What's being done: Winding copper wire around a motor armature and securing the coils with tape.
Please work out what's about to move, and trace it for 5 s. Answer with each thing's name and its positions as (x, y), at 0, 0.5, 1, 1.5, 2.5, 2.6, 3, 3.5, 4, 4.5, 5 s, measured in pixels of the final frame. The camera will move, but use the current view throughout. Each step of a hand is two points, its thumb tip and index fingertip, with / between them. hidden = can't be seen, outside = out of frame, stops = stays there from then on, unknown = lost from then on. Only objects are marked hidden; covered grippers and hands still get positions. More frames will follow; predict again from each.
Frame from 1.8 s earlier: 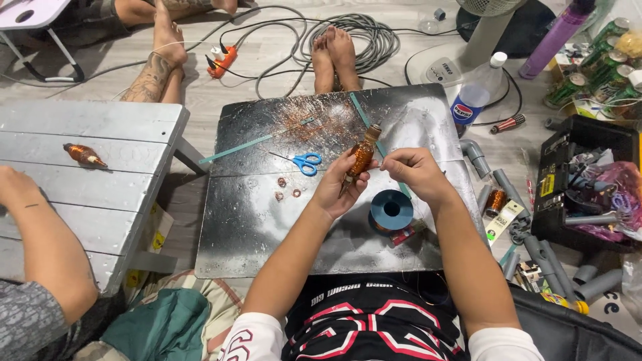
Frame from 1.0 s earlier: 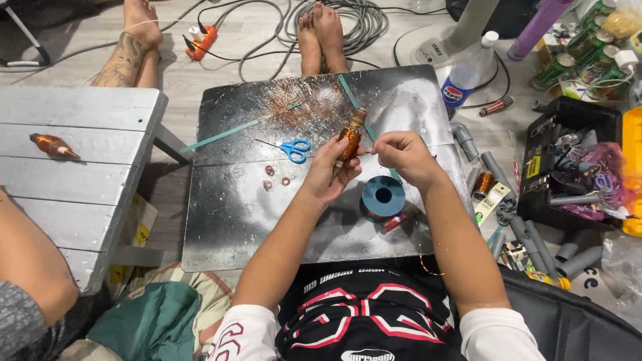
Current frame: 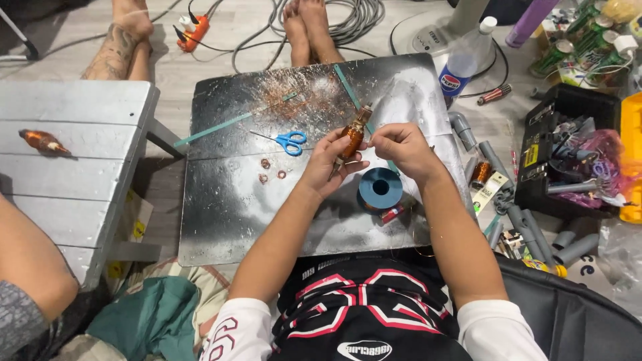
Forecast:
copper-wound motor armature: (351, 140) (348, 136) (349, 136) (349, 140) (338, 130) (340, 131) (344, 134) (347, 135) (344, 135) (338, 141) (341, 135)
thin copper wire strand: (368, 144) (366, 144) (369, 142) (369, 144) (366, 143) (368, 142) (371, 144) (373, 141) (373, 143) (385, 137) (390, 130)
left hand: (346, 137)/(353, 130) (337, 129)/(351, 127) (341, 130)/(348, 123) (341, 131)/(348, 128) (321, 118)/(343, 125) (322, 118)/(346, 124) (326, 117)/(352, 124) (333, 123)/(354, 126) (327, 117)/(352, 127) (330, 127)/(352, 125) (322, 116)/(351, 123)
right hand: (373, 137)/(367, 143) (373, 139)/(368, 142) (377, 137)/(372, 141) (377, 140)/(371, 143) (374, 139)/(371, 144) (377, 138)/(373, 143) (380, 139)/(376, 143) (381, 137)/(376, 142) (380, 137)/(375, 141) (391, 136)/(389, 143) (396, 129)/(407, 139)

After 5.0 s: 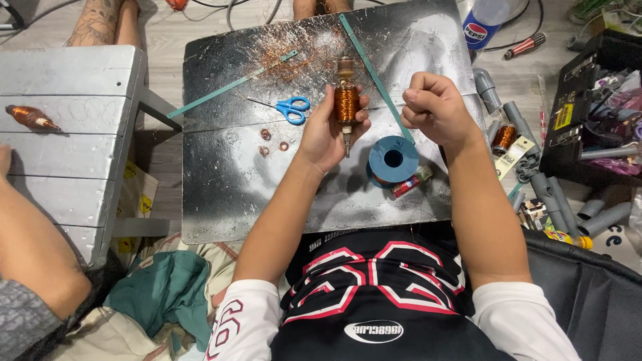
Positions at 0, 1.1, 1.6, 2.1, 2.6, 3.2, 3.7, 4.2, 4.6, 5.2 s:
copper-wound motor armature: (346, 103) (344, 104) (350, 107) (347, 104) (345, 107) (350, 102) (351, 104) (356, 105) (358, 105) (363, 103)
thin copper wire strand: (401, 95) (392, 94) (391, 91) (393, 93) (400, 94) (401, 94) (400, 94) (389, 95) (393, 85) (388, 95)
left hand: (325, 82)/(358, 89) (317, 84)/(353, 85) (336, 86)/(363, 85) (328, 81)/(358, 73) (345, 95)/(343, 91) (335, 89)/(349, 83) (335, 88)/(355, 85) (344, 95)/(354, 90) (351, 97)/(355, 89) (360, 102)/(357, 89)
right hand: (408, 94)/(421, 105) (394, 92)/(404, 102) (395, 91)/(405, 97) (395, 92)/(403, 100) (402, 91)/(410, 104) (403, 92)/(410, 104) (404, 92)/(408, 103) (392, 95)/(393, 94) (403, 85)/(392, 82) (388, 102)/(390, 96)

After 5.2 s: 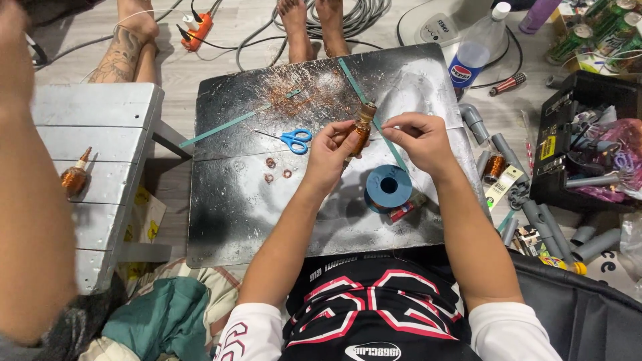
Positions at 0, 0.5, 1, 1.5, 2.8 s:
copper-wound motor armature: (359, 134) (371, 146) (372, 152) (364, 148) (352, 142)
thin copper wire strand: (381, 127) (401, 112) (419, 103) (469, 87) (369, 138)
left hand: (356, 134)/(353, 122) (369, 149)/(368, 130) (368, 149)/(373, 134) (361, 148)/(368, 133) (346, 133)/(355, 123)
right hand: (381, 133)/(383, 128) (401, 113)/(403, 108) (421, 100)/(423, 98) (477, 80)/(476, 81) (372, 144)/(371, 139)

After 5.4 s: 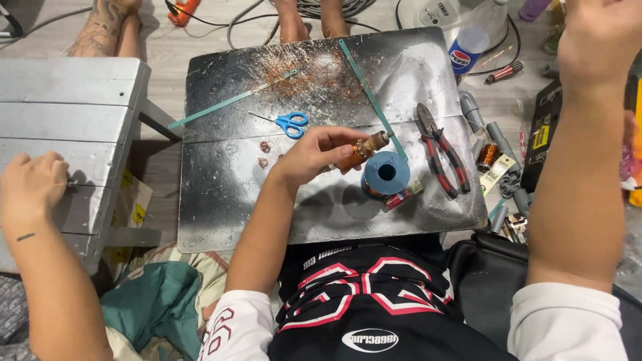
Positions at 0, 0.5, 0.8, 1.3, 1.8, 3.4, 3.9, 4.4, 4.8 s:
copper-wound motor armature: (357, 152) (346, 149) (342, 142) (349, 138) (350, 134) (353, 148) (350, 145) (351, 144) (357, 149)
thin copper wire strand: (507, 50) (502, 106) (547, 157) (458, 151) (365, 145) hidden hidden (579, 39) (381, 111)
left hand: (352, 150)/(363, 136) (338, 145)/(354, 131) (331, 138)/(347, 124) (337, 128)/(355, 119) (341, 124)/(352, 114) (346, 139)/(360, 130) (342, 133)/(356, 126) (343, 136)/(360, 126) (348, 142)/(365, 131)
right hand: outside (505, 114)/(505, 101) (550, 178)/(559, 147) (464, 170)/(467, 139) (369, 150)/(371, 140) unknown

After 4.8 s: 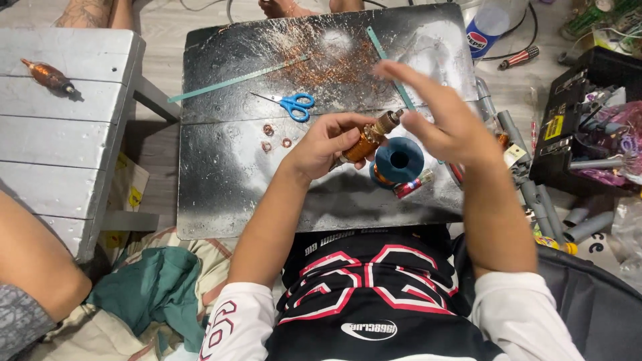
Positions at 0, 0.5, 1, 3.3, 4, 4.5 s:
copper-wound motor armature: (366, 140) (363, 137) (355, 126) (351, 141) (354, 132) (375, 141)
thin copper wire strand: (396, 100) (396, 95) (455, 59) hidden (416, 63) hidden
left hand: (357, 133)/(375, 122) (357, 131)/(373, 117) (347, 119)/(363, 105) (347, 127)/(362, 119) (351, 128)/(362, 112) (375, 150)/(384, 126)
right hand: (403, 112)/(392, 66) (406, 91)/(400, 88) (471, 46)/(463, 55) unknown

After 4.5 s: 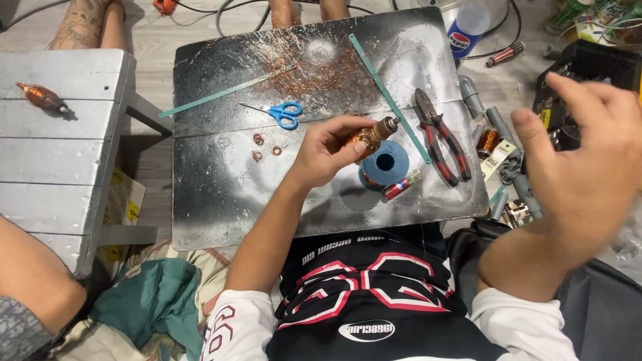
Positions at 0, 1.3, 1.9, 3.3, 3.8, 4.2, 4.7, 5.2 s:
copper-wound motor armature: (365, 139) (342, 103) (359, 120) (353, 132) (340, 144) (350, 158) (353, 148) (347, 146)
thin copper wire strand: hidden (351, 109) (391, 60) outside hidden hidden hidden (379, 129)
left hand: (365, 149)/(373, 125) (335, 97)/(334, 87) (355, 119)/(358, 106) (346, 126)/(353, 114) (338, 134)/(345, 125) (350, 150)/(355, 138) (353, 139)/(359, 130) (349, 138)/(355, 128)
right hand: (507, 117)/(544, 79) (355, 116)/(349, 99) (403, 61)/(394, 53) outside unknown

